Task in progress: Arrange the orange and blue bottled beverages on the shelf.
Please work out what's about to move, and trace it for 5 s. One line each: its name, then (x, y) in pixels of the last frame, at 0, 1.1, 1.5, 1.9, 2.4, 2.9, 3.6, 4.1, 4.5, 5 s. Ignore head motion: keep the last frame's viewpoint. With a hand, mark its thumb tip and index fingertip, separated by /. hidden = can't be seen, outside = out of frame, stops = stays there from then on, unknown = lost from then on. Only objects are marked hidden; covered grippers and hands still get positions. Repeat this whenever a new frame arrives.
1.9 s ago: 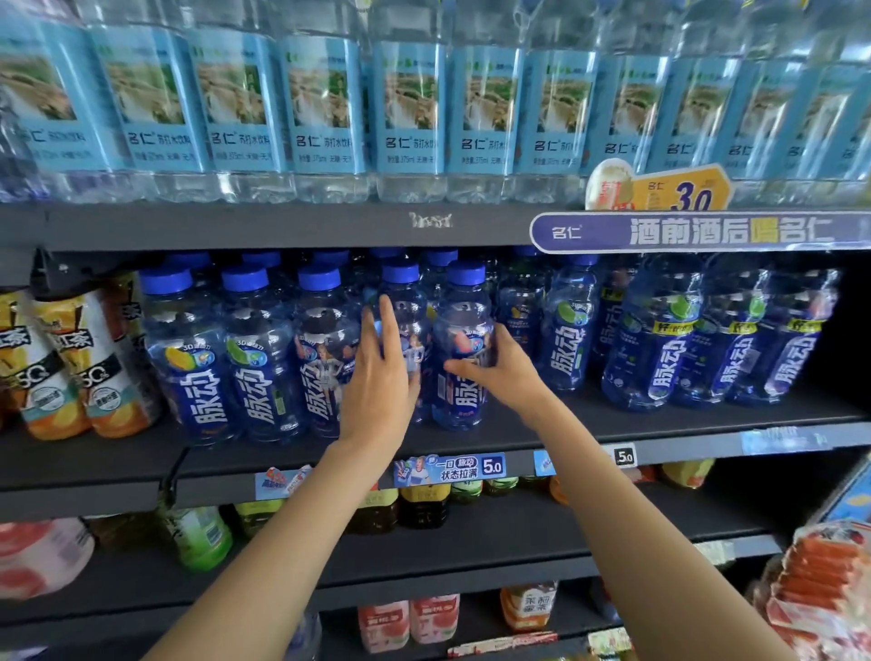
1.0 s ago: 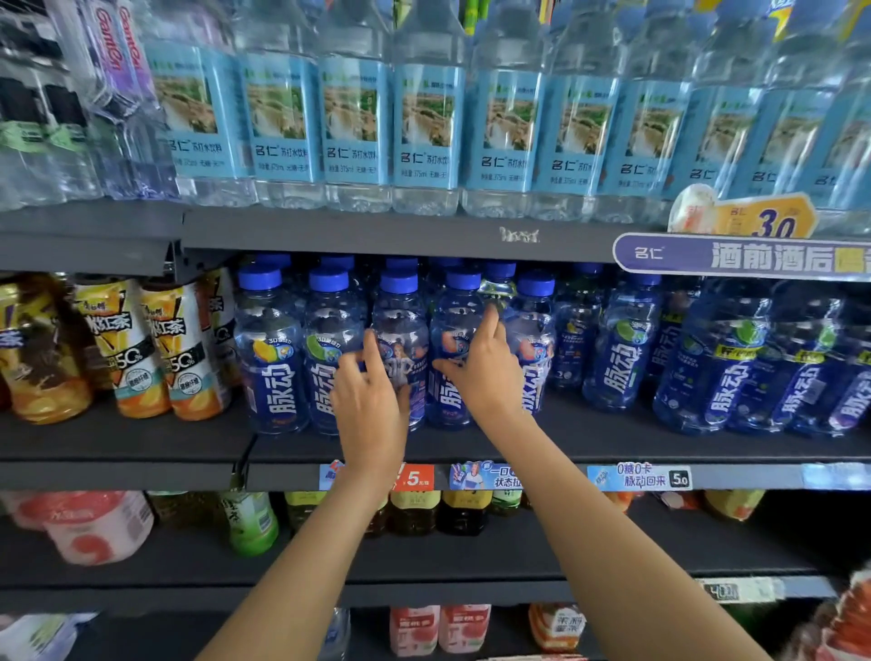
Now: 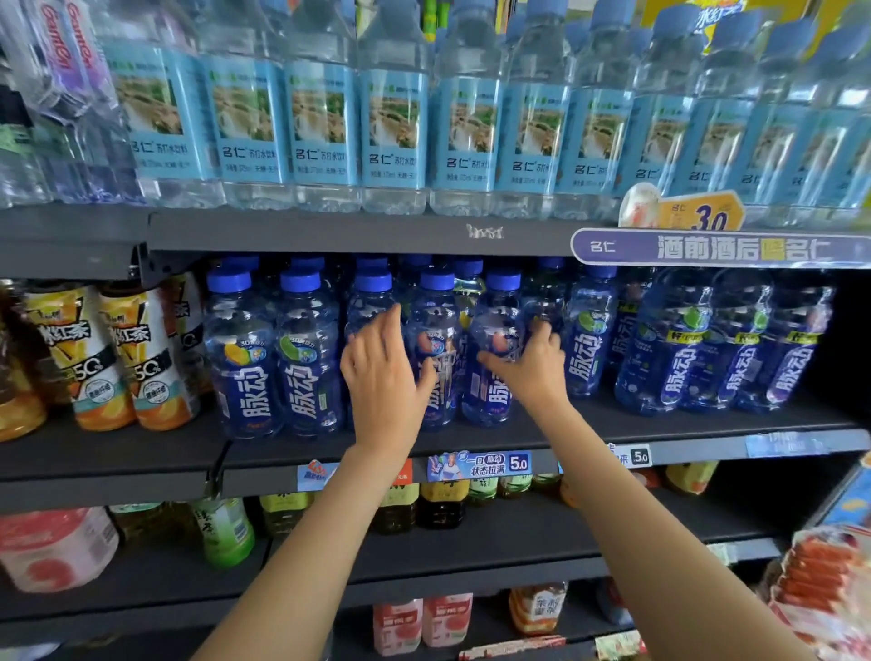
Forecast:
blue bottle with peach label: (494, 350) (485, 347) (506, 332) (496, 333) (494, 324) (508, 316) stops
blue bottle with lime label: (588, 333) (588, 333) (588, 333) (588, 333) (588, 333) (593, 326) (492, 348) (484, 345) stops
blue bottle with lemon label: (544, 307) (544, 307) (544, 307) (544, 307) (544, 307) (544, 307) (544, 307) (537, 322) (549, 328) (547, 328)
left hand: (428, 362)/(394, 313) (443, 373)/(408, 330) (442, 377)/(409, 334) (441, 376)/(410, 332) (441, 375)/(416, 331) (439, 377)/(412, 332) (512, 413)/(472, 354) (517, 386)/(461, 343) stops
right hand: (481, 353)/(531, 325) (478, 383)/(496, 351) (495, 361)/(524, 338) (486, 362)/(513, 335) (483, 351)/(515, 344) (544, 306)/(572, 298) (480, 357)/(508, 342) (519, 339)/(561, 326) (548, 353)/(566, 340) (546, 352)/(566, 328)

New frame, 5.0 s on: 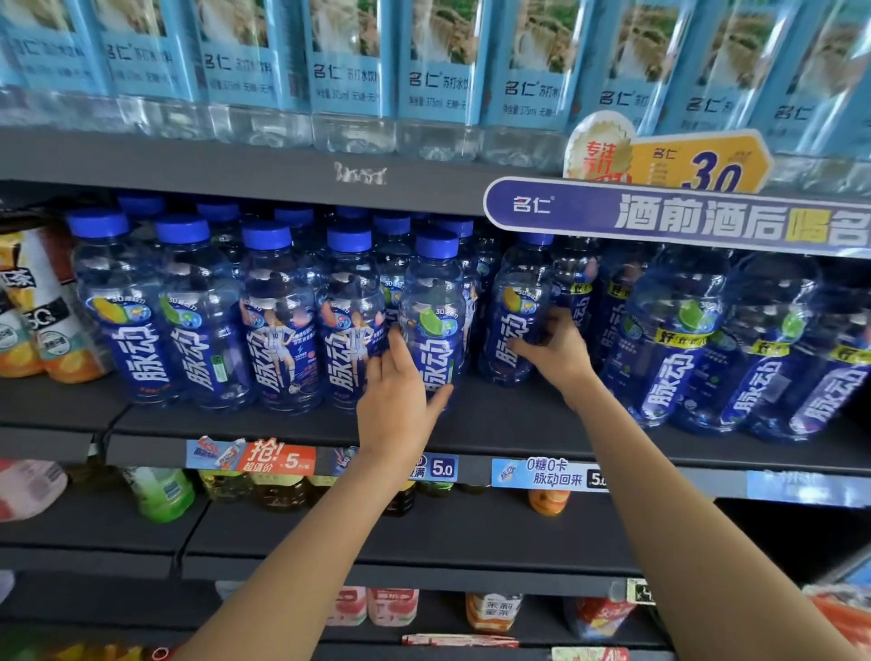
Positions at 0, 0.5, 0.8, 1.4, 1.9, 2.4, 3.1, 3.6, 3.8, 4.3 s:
blue bottle with peach label: (467, 293) (467, 293) (467, 293) (452, 298) (488, 308) (563, 342) (574, 343) stops
blue bottle with lime label: (434, 323) (431, 321) (430, 322) (402, 342) (401, 342) (401, 340) (403, 345) (399, 345) (400, 341) (437, 327)
blue bottle with lemon label: (517, 311) (510, 310) (522, 311) (570, 315) stops
left hand: (451, 374)/(389, 317) (450, 373)/(386, 322) (450, 375)/(386, 322) (428, 402)/(363, 340) (420, 400)/(357, 334) (422, 406)/(357, 339) (421, 412)/(361, 337) (418, 414)/(358, 345) (419, 412)/(360, 343) (460, 384)/(391, 325)
right hand: (509, 339)/(542, 313) (482, 349)/(524, 318) (490, 345)/(539, 333) (449, 328)/(489, 295) (464, 334)/(504, 316) (528, 373)/(581, 354) (446, 303)/(493, 297) (448, 335)/(494, 325) (445, 337)/(499, 323) (497, 325)/(505, 288)

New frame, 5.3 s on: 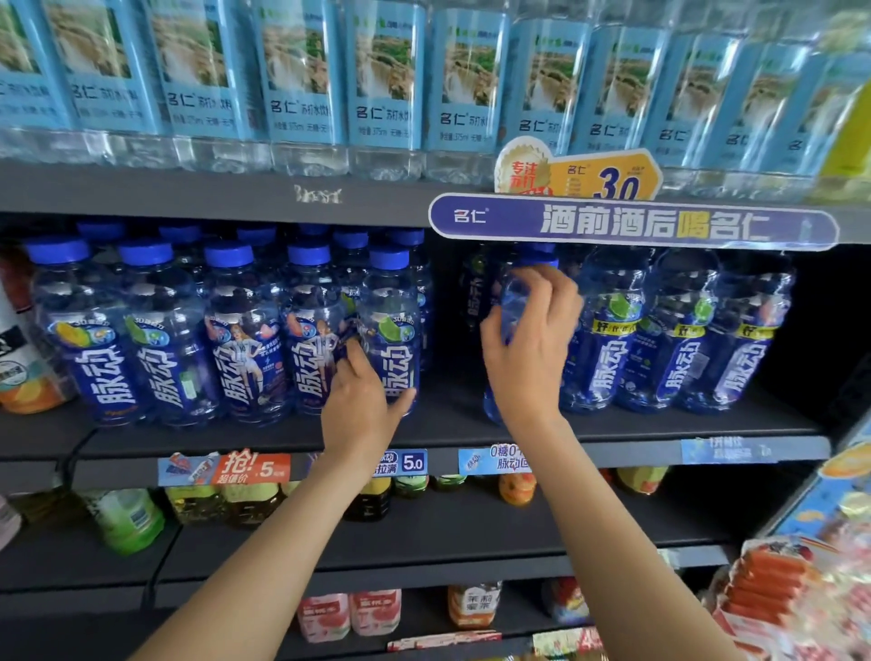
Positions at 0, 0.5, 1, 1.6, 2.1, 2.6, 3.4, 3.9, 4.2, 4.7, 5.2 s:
blue bottle with peach label: (524, 334) (479, 332) (467, 306) (463, 307) (463, 307) hidden hidden hidden hidden hidden hidden
blue bottle with lime label: (391, 331) (399, 328) (399, 326) (399, 326) (399, 328) (400, 326) (409, 321) (411, 321) (404, 324) stops
blue bottle with lemon label: (516, 312) (516, 312) (516, 312) (532, 315) (525, 316) (467, 328) (472, 322) (472, 323) (476, 317) (453, 324) (453, 324)
blue bottle with peach label: (314, 334) (314, 334) (314, 334) (314, 334) (314, 334) (314, 334) (314, 334) (314, 334) (314, 334) (321, 331) (345, 331)
blue bottle with peach label: (245, 337) (245, 337) (245, 337) (245, 337) (245, 337) (245, 337) (245, 337) (245, 337) (245, 337) (248, 334) (286, 332)
left hand: (412, 383)/(346, 333) (422, 380)/(360, 339) (422, 378)/(361, 339) (423, 378)/(360, 340) (421, 378)/(361, 340) (421, 375)/(360, 337) (430, 370)/(371, 334) (435, 369)/(374, 335) (384, 400)/(357, 355) (261, 382)/(209, 348) (290, 383)/(254, 364)
right hand: (503, 304)/(524, 272) (444, 341)/(503, 323) (467, 348)/(486, 336) (505, 323)/(562, 283) (505, 325)/(551, 275) (436, 387)/(480, 340) (441, 376)/(482, 361) (442, 378)/(484, 361) (428, 347)/(472, 315) (291, 371)/(349, 345) (315, 371)/(371, 361)

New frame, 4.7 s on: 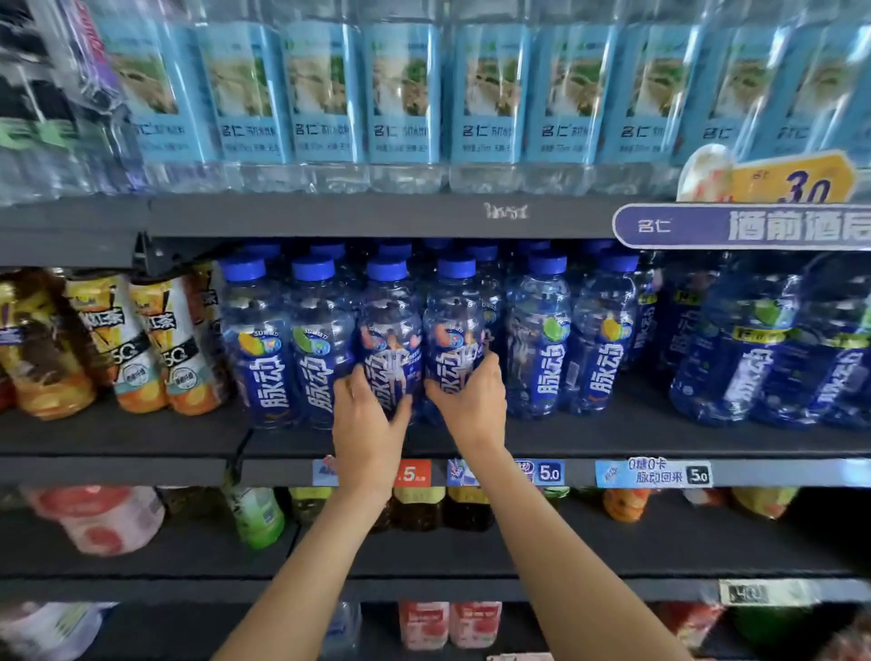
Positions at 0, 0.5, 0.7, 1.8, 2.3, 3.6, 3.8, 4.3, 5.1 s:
blue bottle with peach label: (455, 341) (481, 340) (481, 340) (478, 339) (478, 339) (476, 337) (482, 339) (525, 336) (534, 332)
blue bottle with peach label: (391, 343) (419, 341) (419, 341) (397, 343) (402, 341) (395, 339) stops
left hand: (403, 388)/(355, 356) (426, 391)/(390, 372) (428, 391)/(388, 369) (338, 379)/(291, 345) (342, 378)/(300, 343) (349, 393)/(335, 354) (385, 371)/(362, 330) (415, 331)/(366, 269) (413, 330)/(367, 271)
right hand: (427, 379)/(476, 355) (448, 379)/(501, 370) (448, 379)/(500, 369) (370, 381)/(427, 352) (377, 383)/(436, 346) (408, 343)/(443, 321) (448, 366)/(516, 341) (488, 363)/(554, 340) (456, 318)/(446, 286)

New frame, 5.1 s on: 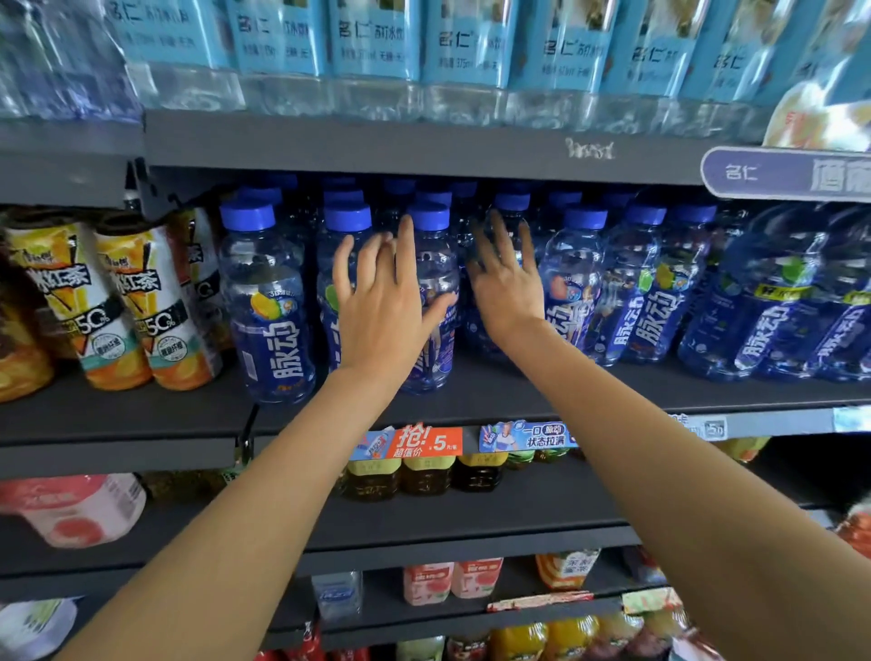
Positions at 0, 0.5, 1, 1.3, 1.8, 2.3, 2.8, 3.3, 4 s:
blue bottle with peach label: (572, 289) (572, 289) (572, 289) (572, 289) (572, 289) (572, 289) (572, 289) (572, 289) (517, 303)
blue bottle with lemon label: (504, 277) (506, 273) (501, 269) (501, 269) (504, 271) (482, 276) stops
left hand: (446, 290)/(394, 223) (445, 290)/(390, 224) (441, 293)/(391, 222) (443, 293)/(392, 222) (437, 299)/(396, 232) (418, 325)/(385, 258) (411, 330)/(384, 260) (412, 351)/(394, 286) (433, 358)/(385, 338)
right hand: (479, 278)/(466, 242) (473, 289)/(469, 267) (465, 237)/(461, 220) (458, 266)/(446, 245) (484, 294)/(516, 245) (473, 304)/(506, 233) (460, 298)/(508, 245) (473, 312)/(508, 262) (483, 336)/(552, 297)

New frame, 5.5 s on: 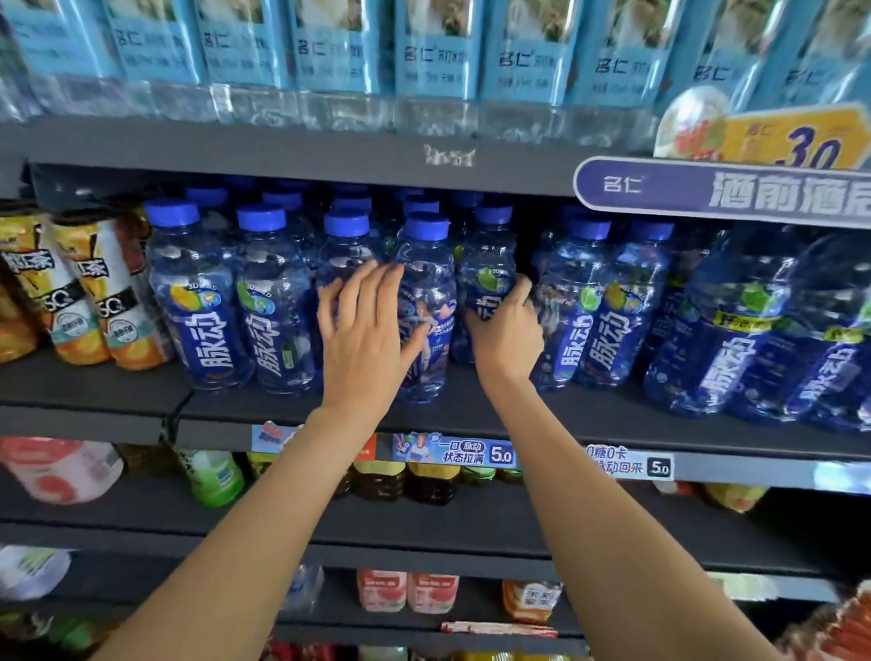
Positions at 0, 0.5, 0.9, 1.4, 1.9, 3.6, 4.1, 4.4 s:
blue bottle with lime label: (570, 304) (570, 304) (567, 306) (544, 316) (488, 311) stops
left hand: (422, 315)/(386, 269) (416, 319)/(384, 275) (417, 333)/(391, 284) (405, 393)/(384, 344) (418, 368)/(394, 316) (497, 318)/(467, 249) stops
right hand: (471, 308)/(520, 283) (463, 309)/(515, 275) (536, 324)/(608, 297) (530, 340)/(582, 314) (475, 341)/(522, 310) (571, 305)/(622, 269) (543, 308)/(565, 291) unknown

